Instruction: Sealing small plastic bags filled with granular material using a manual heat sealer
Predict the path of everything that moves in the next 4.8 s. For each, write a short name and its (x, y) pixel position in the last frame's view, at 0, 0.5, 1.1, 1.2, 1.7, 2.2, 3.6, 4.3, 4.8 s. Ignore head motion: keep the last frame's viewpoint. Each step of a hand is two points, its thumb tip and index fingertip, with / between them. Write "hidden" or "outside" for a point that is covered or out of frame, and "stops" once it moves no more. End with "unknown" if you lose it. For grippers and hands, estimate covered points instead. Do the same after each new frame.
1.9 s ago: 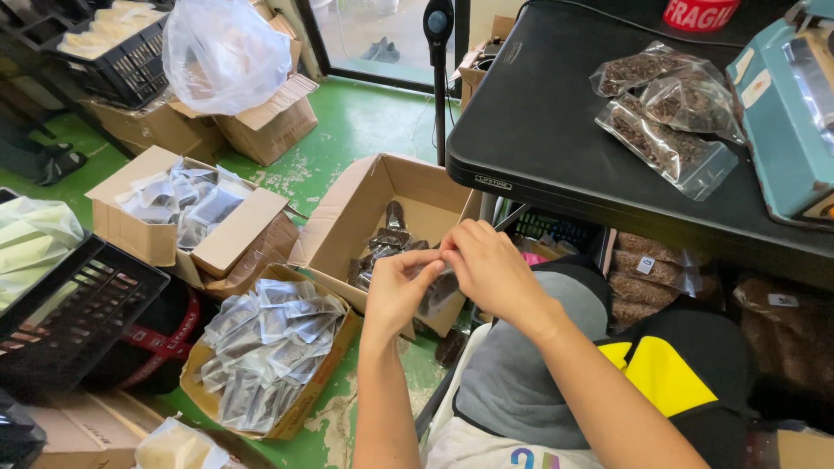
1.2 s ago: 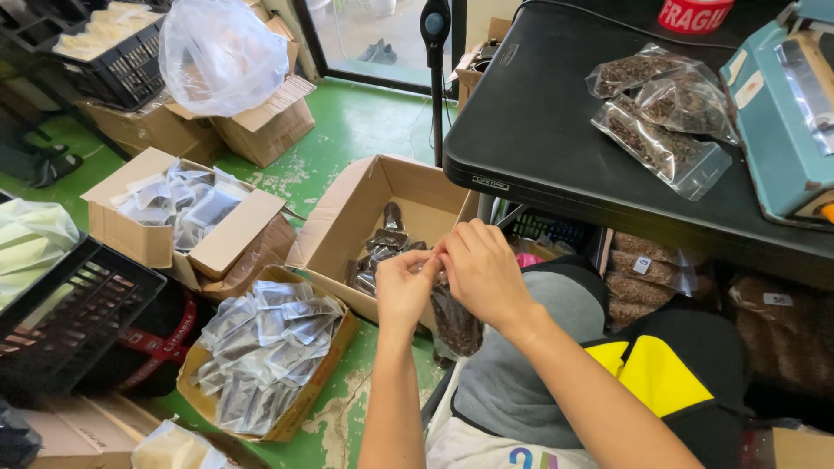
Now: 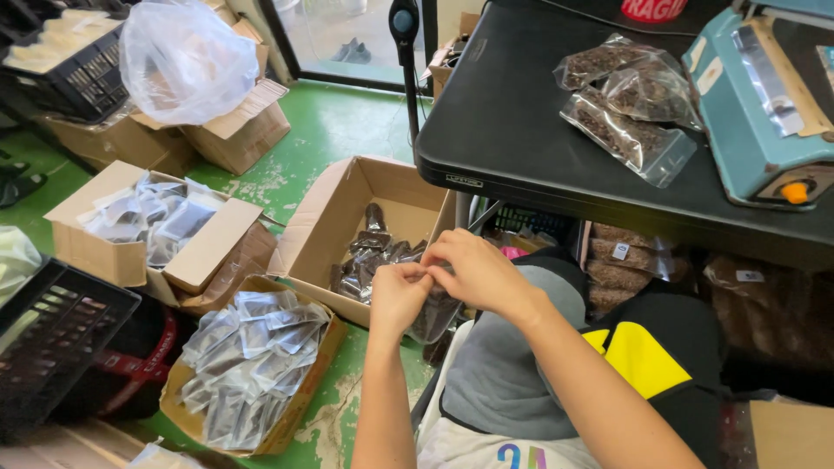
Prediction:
clear zip bag of brown granules: (435, 313) (444, 310) (451, 319) (454, 326) (440, 329) (435, 333) (610, 297) (650, 356) (663, 347)
left hand: (436, 276)/(440, 273) (435, 268)/(444, 261) (434, 268)/(439, 266) (429, 265)/(433, 265) (433, 267)/(439, 268) (439, 282)/(443, 286) (624, 297)/(624, 280) (661, 321)/(667, 314) (656, 305)/(654, 313)
right hand: (431, 273)/(438, 272) (426, 264)/(430, 247) (425, 265)/(437, 265) (421, 262)/(434, 262) (423, 267)/(432, 265) (426, 276)/(426, 272) (621, 285)/(618, 275) (643, 328)/(659, 311) (664, 308)/(657, 319)

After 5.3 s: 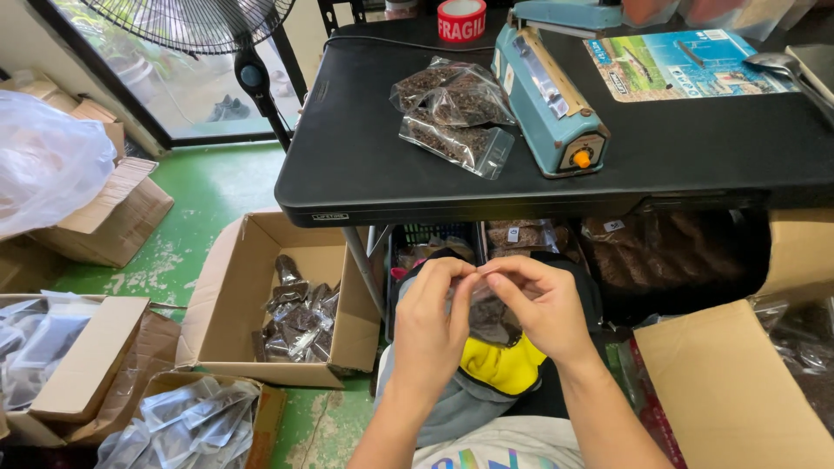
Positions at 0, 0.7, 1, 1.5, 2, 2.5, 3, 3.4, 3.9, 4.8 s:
clear zip bag of brown granules: (490, 310) (418, 144) (438, 142) (307, 188) (206, 307) (266, 306) hidden hidden hidden hidden
bunch of clear bags of brown granules: (459, 121) (458, 103) (462, 100) (321, 161) (229, 269) (272, 297) (199, 326) hidden hidden hidden
pair of clear bags of brown granules: hidden hidden hidden (407, 84) (407, 84) (407, 84) (407, 84) (407, 84) (443, 78) (290, 145)
left hand: (469, 278)/(472, 277) (419, 103)/(411, 121) (441, 105)/(432, 119) (281, 164)/(290, 165) (161, 299)/(197, 291) (233, 284)/(257, 292) (226, 198)/(233, 204) (386, 127)/(363, 105) (448, 112)/(431, 87) (291, 157)/(258, 147)
right hand: (490, 278)/(483, 271) (443, 135)/(456, 73) (464, 152)/(460, 92) (339, 198)/(314, 135) (238, 312)/(204, 263) (251, 272)/(286, 257) (197, 209)/(198, 208) (372, 118)/(372, 84) (427, 126)/(453, 73) (280, 170)/(279, 126)

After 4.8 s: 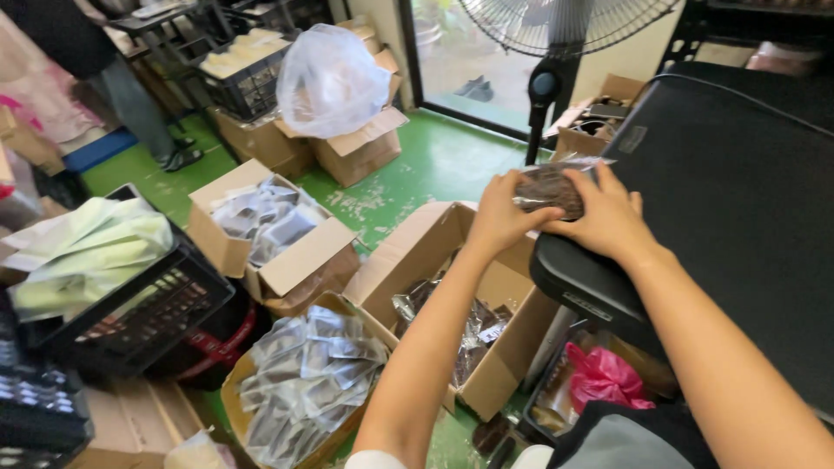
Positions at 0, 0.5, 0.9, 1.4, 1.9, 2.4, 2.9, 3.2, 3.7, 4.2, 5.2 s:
pair of clear bags of brown granules: (554, 188) (419, 229) (440, 270) (439, 320) stops
left hand: (561, 215)/(529, 185) (437, 261)/(403, 251) (437, 270)/(410, 276) (458, 278)/(460, 274) (507, 317)/(518, 310) (655, 325)/(658, 299) (655, 363)/(667, 317) (656, 367)/(670, 320) (651, 371)/(672, 324) (645, 376)/(675, 329) (672, 371)/(670, 334)
right hand: (541, 221)/(562, 172) (441, 267)/(432, 220) (465, 292)/(455, 250) (448, 286)/(455, 277) (476, 314)/(463, 299) (660, 332)/(666, 301) (672, 375)/(680, 324) (686, 393)/(692, 339) (679, 398)/(695, 349) (661, 401)/(688, 343) (657, 405)/(674, 346)

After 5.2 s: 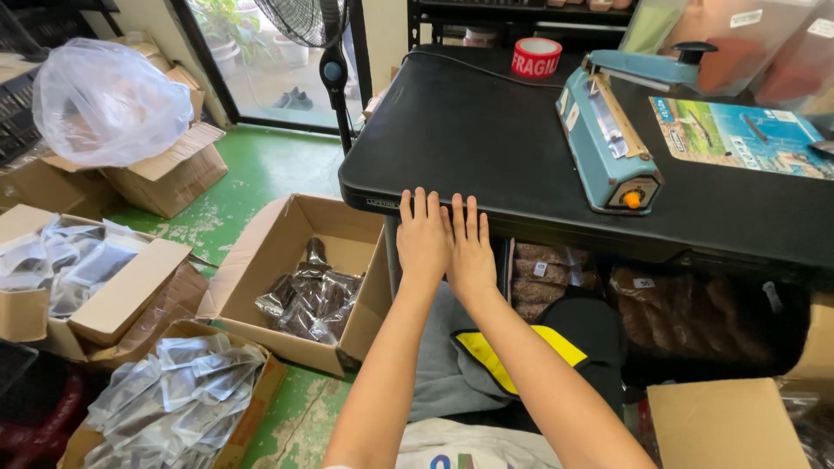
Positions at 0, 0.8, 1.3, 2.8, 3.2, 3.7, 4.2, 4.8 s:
gray and yellow cloth: (467, 362) (454, 369) (485, 340) (505, 364) (498, 367) stops
left hand: (441, 219)/(432, 196) (494, 345)/(489, 344) (505, 301)/(505, 311) (509, 314)/(510, 311) (722, 419)/(723, 409) outside outside outside
right hand: (451, 256)/(442, 208) (489, 359)/(496, 366) (590, 270)/(585, 262) (636, 356)/(640, 359) outside outside outside outside

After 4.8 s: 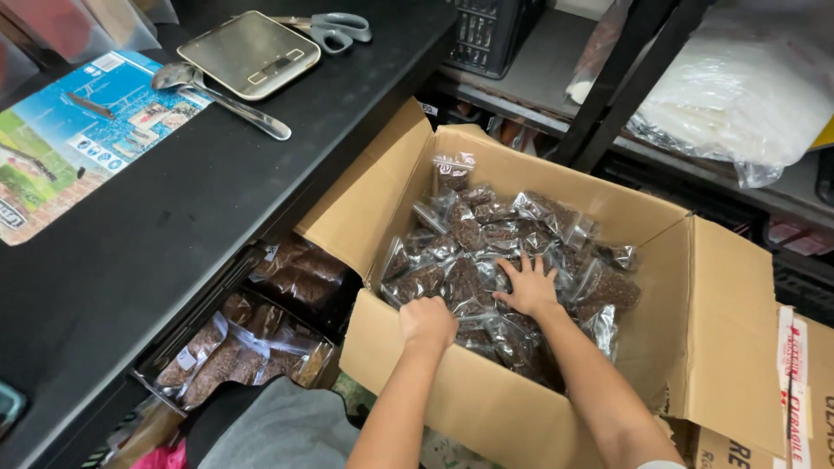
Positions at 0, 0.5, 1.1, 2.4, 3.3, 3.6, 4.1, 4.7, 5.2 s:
gray and yellow cloth: (280, 430) (280, 430) (280, 430) (280, 430) (303, 425) outside outside outside outside
clear zip bag of brown granules: hidden hidden (564, 282) outside outside outside outside outside outside
left hand: (446, 311)/(435, 318) (446, 311)/(435, 318) (466, 360)/(440, 298) outside outside outside outside outside outside
right hand: (495, 296)/(496, 261) (568, 304)/(577, 288) (570, 234)/(565, 240) outside/(186, 426) (304, 385)/(300, 382) outside outside outside outside

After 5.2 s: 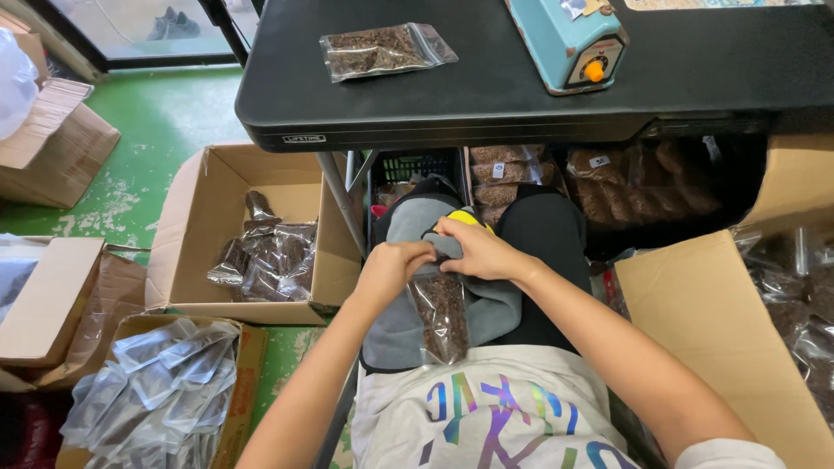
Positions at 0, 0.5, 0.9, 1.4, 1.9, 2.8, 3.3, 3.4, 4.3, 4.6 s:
gray and yellow cloth: (446, 267) (448, 265) (448, 271) (441, 270) (443, 268) (530, 289) (495, 298) (495, 298) (495, 298) (499, 287)
clear zip bag of brown granules: (440, 310) (438, 306) (446, 309) (456, 311) (456, 313) (470, 274) (427, 253) (446, 243) outside outside
clear zip bag of brown granules: (386, 51) (386, 51) (386, 51) (386, 51) (386, 51) (386, 51) (386, 51) (386, 51) (407, 124) (437, 279)
left hand: (432, 256)/(434, 253) (441, 278)/(416, 248) (446, 277)/(419, 254) (442, 277)/(423, 257) (438, 280)/(420, 250) (462, 226)/(427, 190) (419, 205)/(379, 159) (441, 194)/(402, 146) (355, 144)/(371, 155) (404, 283)/(411, 290)
right hand: (439, 271)/(442, 241) (451, 271)/(453, 252) (443, 271)/(457, 255) (436, 268)/(450, 256) (429, 267)/(435, 262) (615, 177)/(615, 165) (560, 173)/(554, 162) (503, 206)/(496, 179) (585, 160)/(580, 155) (584, 245)/(585, 273)

